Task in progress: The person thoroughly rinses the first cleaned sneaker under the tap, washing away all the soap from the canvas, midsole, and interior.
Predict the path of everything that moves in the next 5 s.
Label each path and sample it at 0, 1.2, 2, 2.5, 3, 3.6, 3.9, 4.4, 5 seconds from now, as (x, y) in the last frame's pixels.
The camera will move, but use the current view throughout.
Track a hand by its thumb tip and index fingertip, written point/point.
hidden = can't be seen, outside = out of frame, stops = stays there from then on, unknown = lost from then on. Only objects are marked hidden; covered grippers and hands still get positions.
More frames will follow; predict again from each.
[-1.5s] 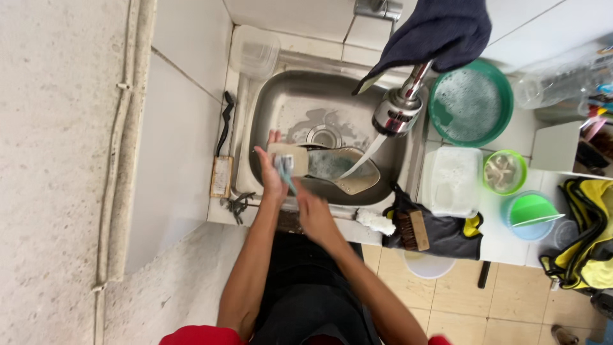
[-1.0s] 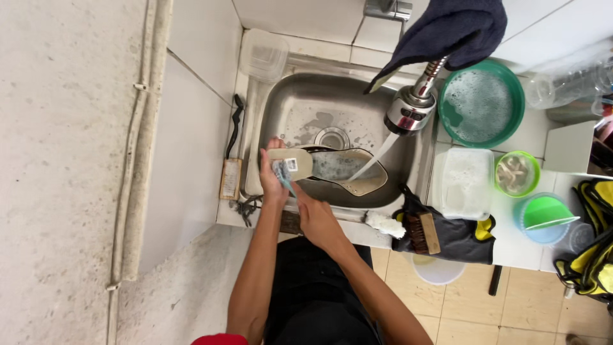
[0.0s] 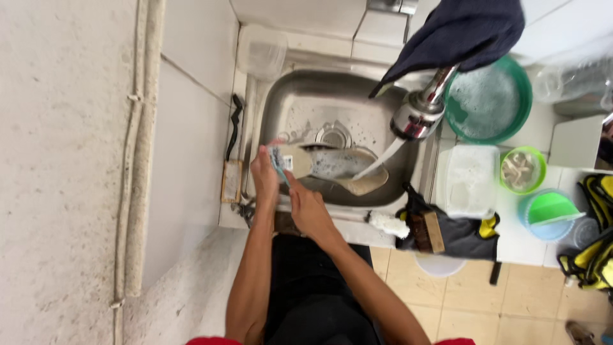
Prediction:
black canvas sneaker with beige lining and teal insole: (330, 166) (325, 162) (329, 164) (342, 158) (349, 160) (348, 159) (343, 161) (355, 164) (364, 169)
light blue long-handled scrub brush: (282, 172) (319, 170) (334, 165) (348, 168) (413, 153) (372, 132) stops
left hand: (266, 145)/(283, 146) (269, 154)/(281, 164) (297, 148)/(307, 143) (306, 150)/(317, 145) (362, 160)/(363, 164) (336, 174)/(309, 151) (313, 170)/(299, 150) (357, 149)/(334, 146) (373, 194)/(343, 145)
right hand: (293, 192)/(283, 172) (326, 185)/(320, 174) (335, 167)/(340, 172) (356, 178)/(358, 179) (409, 166)/(422, 144) (361, 150)/(349, 150) (365, 147)/(348, 149) (383, 146)/(362, 150) (370, 175)/(376, 147)

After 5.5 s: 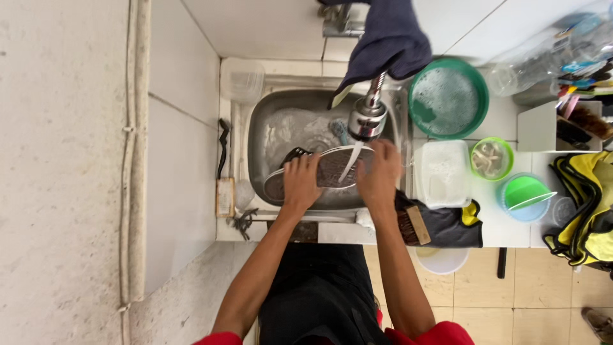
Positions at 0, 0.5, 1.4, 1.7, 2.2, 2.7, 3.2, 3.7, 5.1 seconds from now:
black canvas sneaker with beige lining and teal insole: (321, 172) (330, 176) (316, 179) (330, 174) (333, 178) (321, 176) (331, 177) (317, 179) (317, 175)
left hand: (321, 186)/(318, 153) (330, 188)/(319, 156) (300, 180)/(281, 159) (305, 180)/(288, 167) (311, 181)/(293, 176) (334, 188)/(337, 173) (332, 179)/(327, 182) (338, 186)/(329, 187) (313, 177)/(309, 170)
right hand: (361, 161)/(370, 144) (341, 146)/(336, 145) (306, 177)/(330, 145) (337, 170)/(344, 162) (358, 184)/(364, 162) (326, 155)/(317, 171) (364, 179)/(359, 159) (323, 174)/(320, 162) (310, 167)/(307, 178)

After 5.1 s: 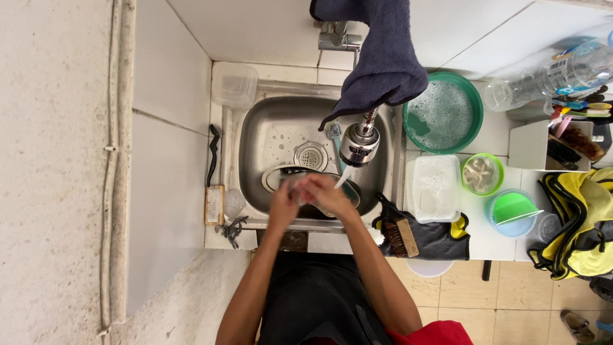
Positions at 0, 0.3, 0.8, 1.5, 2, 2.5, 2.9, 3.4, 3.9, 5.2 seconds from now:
light blue long-handled scrub brush: (338, 149) (338, 149) (338, 143) (350, 207) (347, 195) (352, 206) (349, 194) (334, 195) (321, 189) (334, 196)
left hand: (304, 189)/(300, 181) (254, 173)/(250, 167) (329, 202)/(325, 199) (323, 168)/(334, 172) (291, 164)/(309, 175) (306, 169)/(312, 175) (294, 169)/(308, 169) (291, 193)/(268, 165) (291, 185)/(286, 169) (292, 173)/(293, 157)
right hand: (302, 180)/(297, 190) (312, 169)/(298, 175) (337, 148)/(337, 147) (356, 224)/(361, 223) (331, 186)/(331, 182) (318, 180)/(310, 177) (325, 188)/(328, 175) (346, 206)/(346, 208) (320, 197)/(325, 205) (343, 208)/(346, 208)

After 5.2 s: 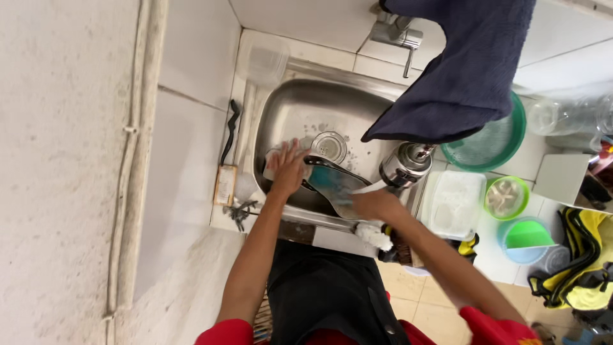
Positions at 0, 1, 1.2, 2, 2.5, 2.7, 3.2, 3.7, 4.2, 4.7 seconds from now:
black canvas sneaker with beige lining and teal insole: (324, 182) (324, 175) (325, 174) (329, 167) (331, 148) (330, 148) (349, 175) (344, 169) (342, 164) (343, 162)
light blue long-handled scrub brush: (350, 199) (342, 192) (342, 186) (357, 201) (346, 174) (346, 185) (338, 184) (331, 183) stops
left hand: (306, 163)/(310, 147) (315, 191)/(334, 182) (321, 187)/(338, 176) (341, 190)/(324, 174) (329, 177)/(340, 169) (323, 173)/(322, 171) (343, 166)/(336, 161) (319, 161)/(325, 156) (322, 161)/(321, 155) (316, 162)/(304, 154)
right hand: (356, 211)/(358, 210) (355, 208)/(366, 215) (348, 216)/(358, 223) (368, 213)/(371, 218) (344, 200)/(351, 192) (342, 202)/(355, 175) (324, 203)/(328, 204) (323, 175)/(327, 185) (332, 178)/(333, 190) (329, 188)/(332, 185)

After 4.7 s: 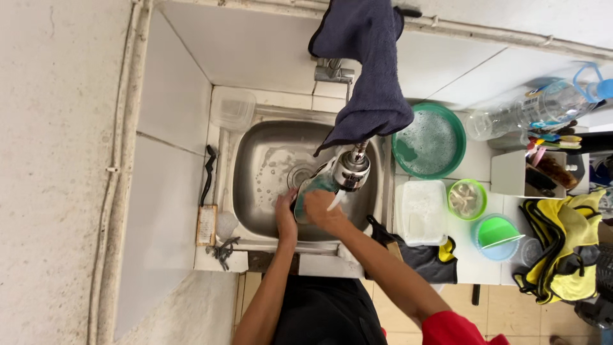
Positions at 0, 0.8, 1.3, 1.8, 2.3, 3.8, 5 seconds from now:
left hand: (293, 190)/(283, 186) (288, 195)/(295, 182) (283, 193)/(303, 183) (288, 193)/(302, 182) (301, 198)/(283, 197) (279, 193)/(278, 180) (286, 200)/(264, 210)
right hand: (310, 214)/(312, 211) (315, 216)/(317, 222) (318, 213)/(317, 218) (326, 207)/(328, 213) (326, 203)/(330, 201) (279, 216)/(296, 219) (324, 218)/(311, 219)

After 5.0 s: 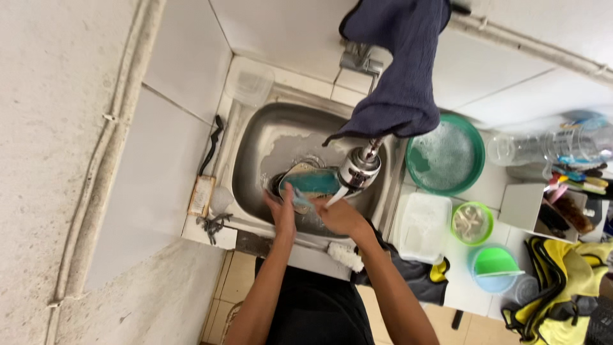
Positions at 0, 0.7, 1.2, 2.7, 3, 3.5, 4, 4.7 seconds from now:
light blue long-handled scrub brush: (306, 202) (305, 184) (309, 188) (330, 196) (304, 195) (317, 203) (318, 179) (302, 182)
left hand: (288, 184)/(264, 190) (295, 181)/(271, 189) (275, 180)/(270, 186) (303, 195)/(295, 189) (302, 207)/(296, 203) (296, 171)/(289, 171) (339, 225)/(341, 241) (279, 203)/(282, 161)
right hand: (323, 211)/(309, 209) (312, 193)/(309, 190) (304, 199)/(308, 204) (331, 215)/(338, 214) (299, 201)/(303, 206) (318, 218)/(323, 221) (321, 194)/(326, 192) (301, 185)/(305, 184)

